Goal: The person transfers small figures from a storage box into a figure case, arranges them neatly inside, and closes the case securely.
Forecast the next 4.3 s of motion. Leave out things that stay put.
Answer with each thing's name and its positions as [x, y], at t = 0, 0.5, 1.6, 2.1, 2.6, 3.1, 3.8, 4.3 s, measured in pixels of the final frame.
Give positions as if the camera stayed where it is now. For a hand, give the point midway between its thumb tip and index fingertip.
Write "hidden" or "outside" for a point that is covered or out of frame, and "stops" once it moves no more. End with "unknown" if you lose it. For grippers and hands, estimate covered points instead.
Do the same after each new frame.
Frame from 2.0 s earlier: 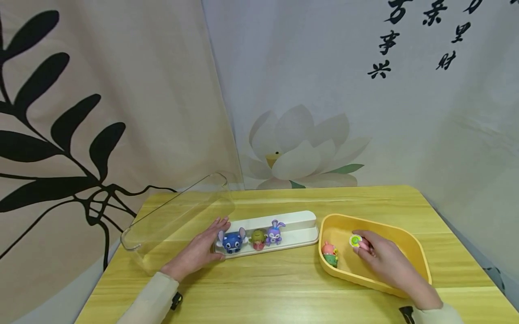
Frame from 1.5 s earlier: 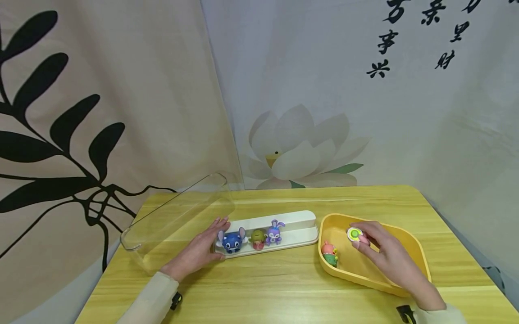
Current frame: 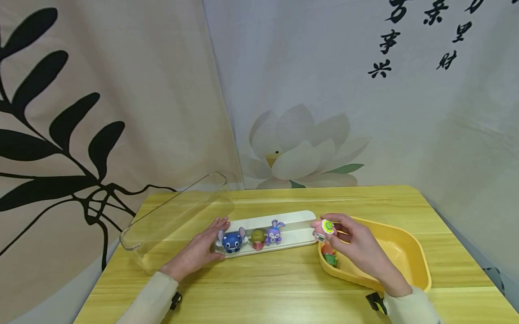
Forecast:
pink figure with a yellow-green lollipop decoration: [324, 229] [310, 228] [294, 231] [291, 232] stops
right hand: [317, 228] [305, 226] [292, 228] [289, 230] stops

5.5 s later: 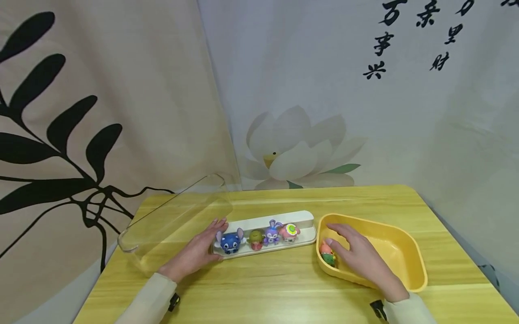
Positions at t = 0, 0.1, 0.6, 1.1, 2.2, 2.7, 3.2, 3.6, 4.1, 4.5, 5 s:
pink pig figure in green outfit: [328, 253] [328, 253] [328, 253] [327, 252] [332, 253] [332, 255] [335, 254] [337, 248] [333, 235] [325, 226] [313, 222]
right hand: [322, 231] [321, 232] [322, 237] [318, 243] [321, 252] [324, 249] [326, 249] [330, 241] [327, 230] [320, 222] [308, 220]

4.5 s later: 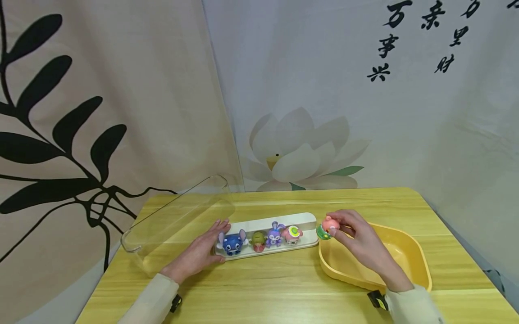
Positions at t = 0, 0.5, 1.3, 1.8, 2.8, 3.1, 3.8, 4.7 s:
pink pig figure in green outfit: [328, 228] [316, 225] [312, 226] [309, 233] stops
left hand: [222, 243] [223, 243] [223, 243] [222, 244] [222, 245] [222, 245] [211, 244] [160, 232]
right hand: [323, 224] [310, 221] [306, 225] [302, 231] [301, 231] [304, 231] [318, 228] [305, 233]

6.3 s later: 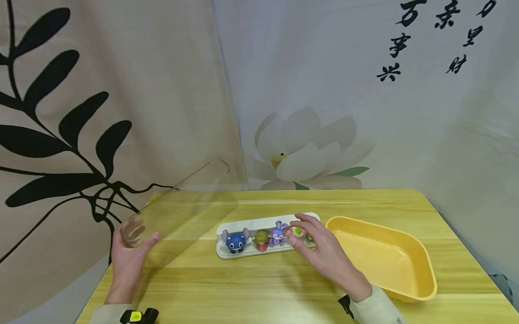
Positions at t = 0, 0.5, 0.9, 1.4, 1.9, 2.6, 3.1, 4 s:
clear plastic case cover: [180, 212] [192, 190] [219, 189] [246, 193] [253, 200] [264, 212] [267, 214] [269, 217]
left hand: [144, 224] [150, 211] [170, 204] [191, 202] [197, 202] [212, 209] [216, 211] [219, 212]
right hand: [284, 230] [288, 203] [291, 186] [300, 181] [303, 193] [309, 205] [311, 211] [312, 206]

